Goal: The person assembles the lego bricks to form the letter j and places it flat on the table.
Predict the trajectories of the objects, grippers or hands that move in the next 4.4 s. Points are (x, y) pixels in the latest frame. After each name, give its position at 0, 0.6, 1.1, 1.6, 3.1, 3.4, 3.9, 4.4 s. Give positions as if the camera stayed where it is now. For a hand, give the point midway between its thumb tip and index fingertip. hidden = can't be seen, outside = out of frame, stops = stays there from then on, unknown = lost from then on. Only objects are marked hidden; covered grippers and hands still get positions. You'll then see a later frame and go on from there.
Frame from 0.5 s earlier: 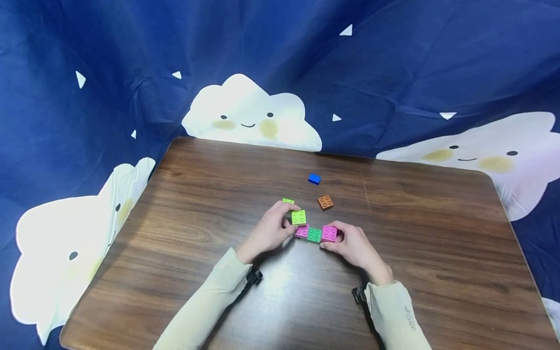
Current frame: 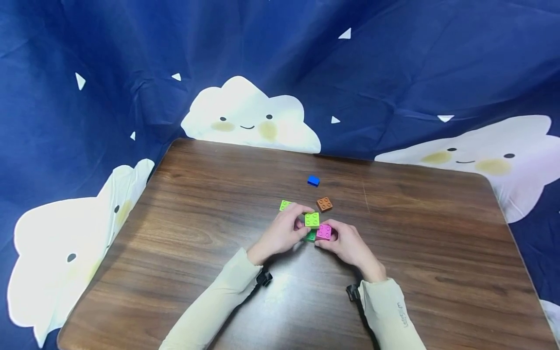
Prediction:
lime green square lego brick: (312, 221) (321, 225) stops
left hand: (318, 221) (327, 225) (332, 229) (333, 229) (333, 229) (332, 229) (306, 223) (304, 231)
right hand: (324, 235) (326, 237) (329, 239) (329, 238) (327, 237) (328, 238) (328, 237) (343, 225)

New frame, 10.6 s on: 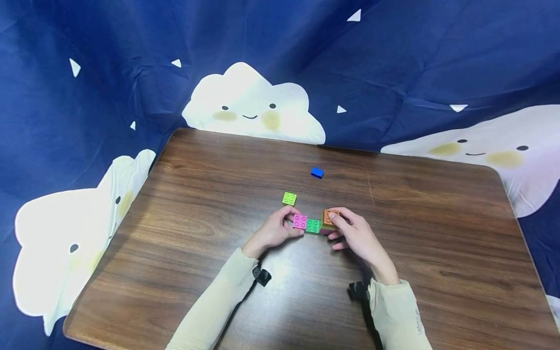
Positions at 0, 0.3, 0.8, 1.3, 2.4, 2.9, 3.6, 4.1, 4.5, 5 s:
lime green square lego brick: (289, 198) (289, 198) (289, 198) (289, 198) (289, 198) (289, 198) (286, 203) (292, 196) (307, 195) (323, 205)
left hand: (308, 226) (308, 226) (309, 227) (309, 227) (301, 221) (292, 198) (294, 205) (300, 197) (314, 196) (331, 205)
right hand: (334, 212) (334, 214) (334, 215) (334, 214) (330, 222) stops

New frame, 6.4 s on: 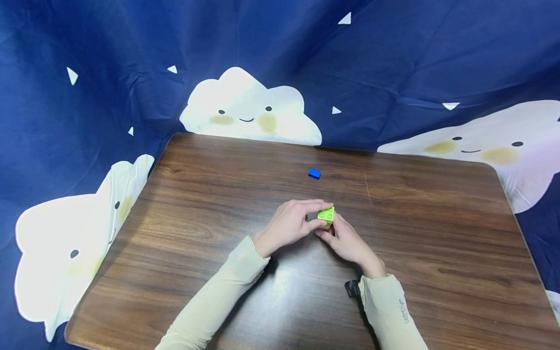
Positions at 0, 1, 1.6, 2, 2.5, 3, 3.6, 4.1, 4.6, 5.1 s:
brown square lego brick: hidden hidden hidden (324, 222) (323, 218) (322, 216) (323, 216) (323, 216) (324, 215) (325, 209)
lime green square lego brick: (326, 214) (326, 214) (325, 214) (325, 213) (324, 209) (324, 208) (325, 208) (324, 208) (324, 207) (327, 197)
left hand: (335, 214) (335, 214) (333, 213) (316, 208) (301, 219) stops

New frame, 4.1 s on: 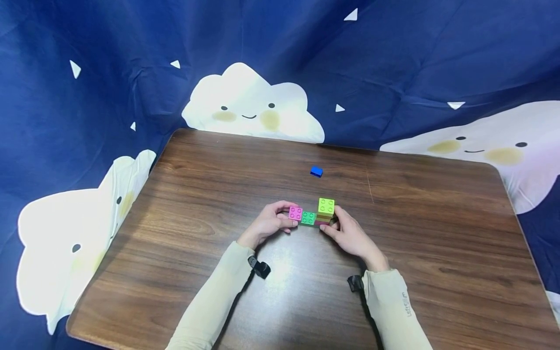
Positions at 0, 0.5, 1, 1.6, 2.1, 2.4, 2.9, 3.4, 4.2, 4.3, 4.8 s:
lime green square lego brick: hidden (325, 218) (325, 213) (326, 203) stops
brown square lego brick: (325, 214) (326, 214) (327, 207) (327, 195) stops
lime green square lego brick: (326, 206) (326, 205) (329, 195) (328, 187) stops
right hand: (329, 218) (331, 219) (333, 216) (334, 215) (334, 216) (333, 216) (334, 216) (334, 216) (333, 216) (333, 216) (337, 209)

